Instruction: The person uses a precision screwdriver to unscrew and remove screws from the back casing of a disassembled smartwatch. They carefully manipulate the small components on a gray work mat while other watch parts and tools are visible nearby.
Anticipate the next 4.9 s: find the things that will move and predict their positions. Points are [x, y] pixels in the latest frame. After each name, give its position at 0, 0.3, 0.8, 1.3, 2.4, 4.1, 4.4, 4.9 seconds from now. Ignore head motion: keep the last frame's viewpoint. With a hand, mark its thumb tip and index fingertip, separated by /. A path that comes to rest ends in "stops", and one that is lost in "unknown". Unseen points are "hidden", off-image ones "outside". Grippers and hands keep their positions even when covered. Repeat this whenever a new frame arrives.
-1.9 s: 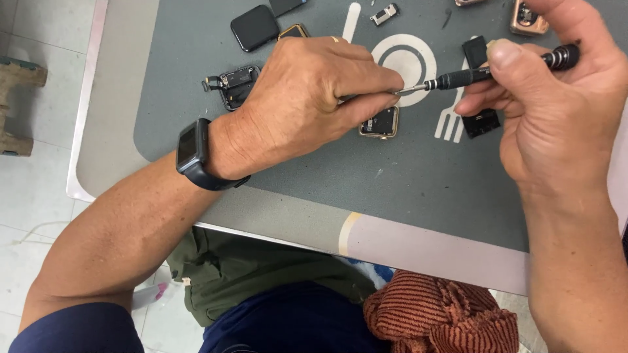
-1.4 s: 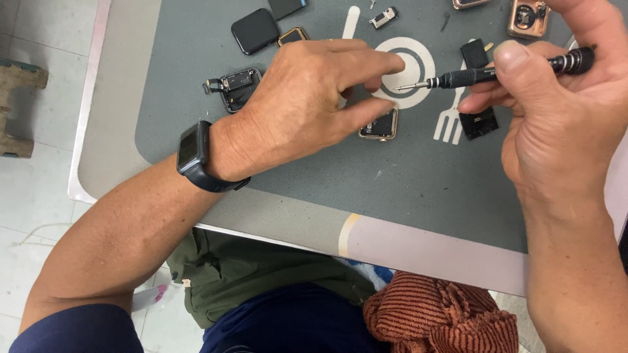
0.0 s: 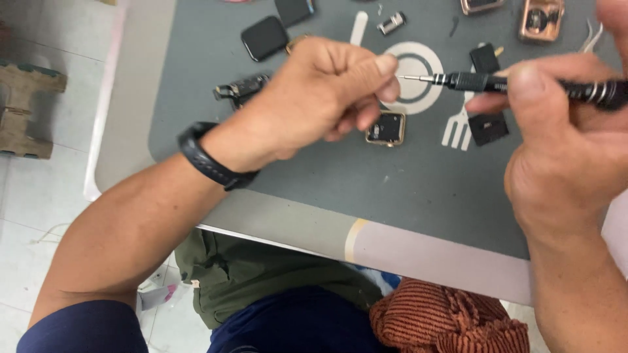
black precision screwdriver: [504, 85] [500, 85] [492, 89] [479, 94] [484, 85] [514, 93] [481, 115] [467, 120]
left hand: [394, 64]/[392, 102] [386, 47]/[392, 93] [387, 47]/[394, 90] [380, 40]/[381, 93] [379, 42]/[397, 81] [376, 138]/[373, 117] [377, 134]/[370, 117] [374, 140]/[375, 112]
right hand: [522, 62]/[579, 8] [521, 72]/[603, 11] [508, 78]/[592, 25] [494, 88]/[557, 50] [501, 75]/[558, 31] [559, 105]/[517, 108] [471, 109]/[474, 91] [457, 117]/[497, 55]

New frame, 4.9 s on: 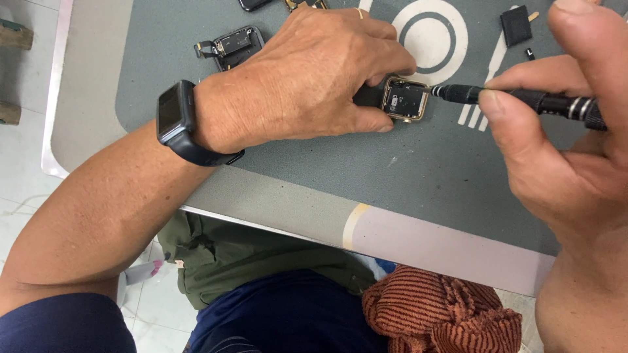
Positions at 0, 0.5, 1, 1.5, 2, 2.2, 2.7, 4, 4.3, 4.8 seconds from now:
black precision screwdriver: [505, 99] [521, 97] [535, 95] [514, 106] [503, 109] [501, 108] [498, 109] [524, 73] stops

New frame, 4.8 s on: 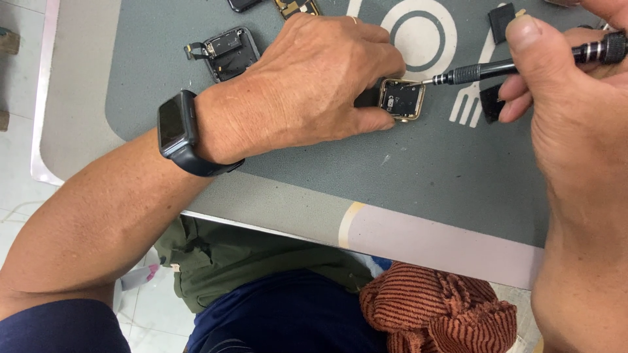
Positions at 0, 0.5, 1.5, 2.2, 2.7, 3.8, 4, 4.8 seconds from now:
black precision screwdriver: [510, 67] [506, 84] [517, 58] [532, 53] [539, 51] [550, 47] [558, 50] [556, 72]
left hand: [389, 121]/[381, 83] [390, 117]/[376, 89] [390, 109]/[397, 75] [391, 44]/[387, 73] [413, 70]/[397, 69] [429, 66]/[422, 64] [426, 65]/[414, 63] [420, 64]/[393, 64]
right hand: [527, 22]/outside [499, 55]/outside [533, 26]/[530, 62] [560, 20]/[549, 53] [570, 15]/[558, 49] [599, 8]/[586, 40] [604, 15]/[583, 47] [562, 44]/outside

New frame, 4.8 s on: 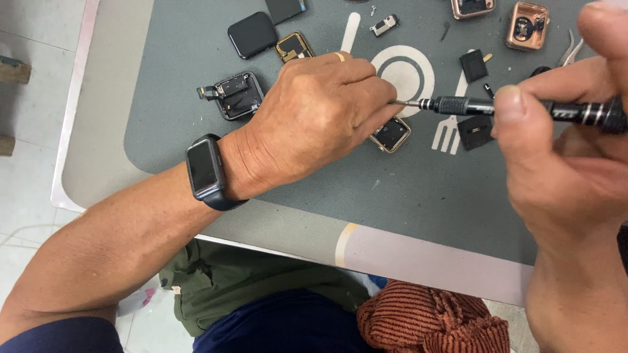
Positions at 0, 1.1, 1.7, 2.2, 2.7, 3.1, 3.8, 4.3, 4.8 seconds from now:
black precision screwdriver: [510, 109] [516, 106] [469, 117] [465, 118] [467, 118] [478, 89] [472, 90] [473, 89] [479, 92]
left hand: [399, 101]/[376, 101] [374, 153]/[387, 85] [378, 145]/[377, 114] [378, 146]/[375, 116] [377, 147]/[376, 115] stops
right hand: [513, 86]/[587, 17] [499, 90]/[569, 7] [454, 108]/[468, 48] [450, 108]/[465, 47] [451, 108]/[470, 42] [488, 60]/[508, 17] [480, 62]/[495, 33] [482, 62]/[498, 31] [485, 63]/[510, 22]

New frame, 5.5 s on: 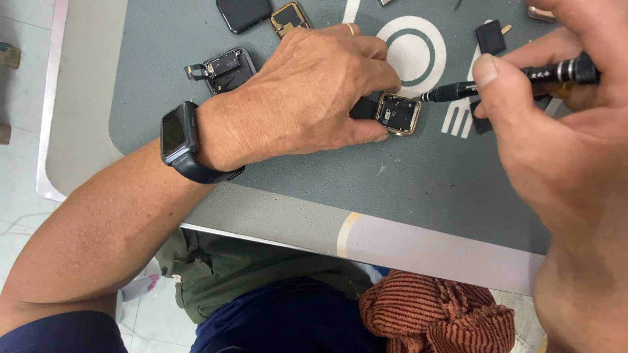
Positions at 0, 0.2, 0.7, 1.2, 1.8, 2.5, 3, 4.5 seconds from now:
black precision screwdriver: [496, 83] [504, 83] [524, 76] [531, 76] [532, 78] [530, 82] [500, 107] [492, 98]
left hand: [384, 135]/[387, 93] [386, 135]/[387, 91] [404, 102]/[385, 97] [401, 81]/[401, 89] [403, 83]/[409, 80] [403, 83]/[408, 81] [393, 82]/[398, 81] [391, 131]/[383, 98]
right hand: [489, 61]/outside [496, 71]/outside [516, 62]/outside [526, 56]/outside [519, 62]/outside [514, 67]/outside [470, 100]/[543, 28] [472, 83]/[512, 9]

